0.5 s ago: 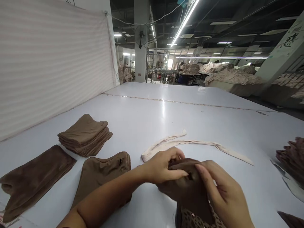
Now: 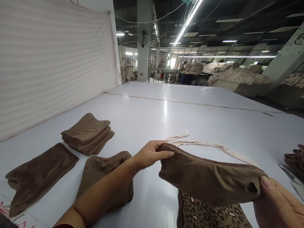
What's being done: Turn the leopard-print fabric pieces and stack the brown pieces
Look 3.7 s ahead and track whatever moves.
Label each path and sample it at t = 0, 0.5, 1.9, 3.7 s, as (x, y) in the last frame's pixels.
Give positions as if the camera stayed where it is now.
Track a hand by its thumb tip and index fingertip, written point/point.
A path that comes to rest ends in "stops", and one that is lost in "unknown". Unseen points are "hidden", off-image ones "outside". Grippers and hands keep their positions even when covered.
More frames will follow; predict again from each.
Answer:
brown fabric piece with buttonhole: (209, 177) (174, 178) (192, 175) (161, 199)
left hand: (174, 153)/(177, 153) (184, 170)/(187, 168) (176, 150)/(178, 148) (165, 180)/(159, 176)

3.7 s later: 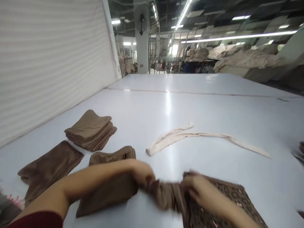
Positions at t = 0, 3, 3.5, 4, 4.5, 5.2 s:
brown fabric piece with buttonhole: (166, 195) (183, 166) (87, 165) (110, 176) (106, 179) (106, 179)
left hand: (170, 175)/(164, 171) (154, 134)/(156, 141) (110, 118)/(112, 116) (121, 146)/(118, 145) (106, 163)/(107, 151) (162, 180)/(160, 159)

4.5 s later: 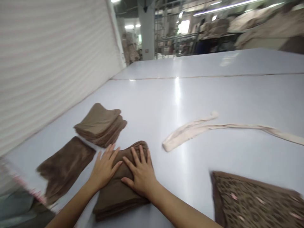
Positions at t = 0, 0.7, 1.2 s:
left hand: (119, 160)/(120, 147) (192, 188)/(186, 161) (236, 195)/(223, 178)
right hand: (121, 179)/(123, 156) outside outside

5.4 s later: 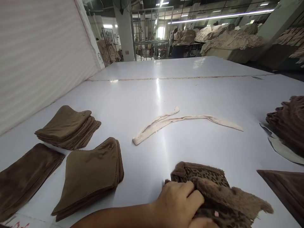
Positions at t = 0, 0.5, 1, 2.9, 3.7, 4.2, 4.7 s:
leopard-print fabric piece: (223, 203) (198, 200) (196, 195) (198, 210) (181, 194) (171, 186) (205, 206)
left hand: (212, 226)/(199, 207) (199, 227)/outside (188, 185)/(182, 192) (188, 196)/(195, 206) unknown

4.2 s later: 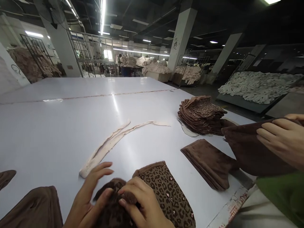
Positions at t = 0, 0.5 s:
leopard-print fabric piece: (113, 204) (140, 202)
left hand: (110, 189)/(111, 177) (122, 205)/(117, 222)
right hand: (122, 203)/(117, 197) (146, 165)/(139, 170)

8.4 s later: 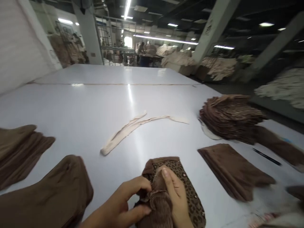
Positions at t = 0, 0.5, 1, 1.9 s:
leopard-print fabric piece: (158, 203) (150, 196) (146, 199) (144, 192)
right hand: (163, 170)/(158, 177) (158, 178)/(158, 184) (144, 191)/(153, 203) (149, 182)/(155, 193)

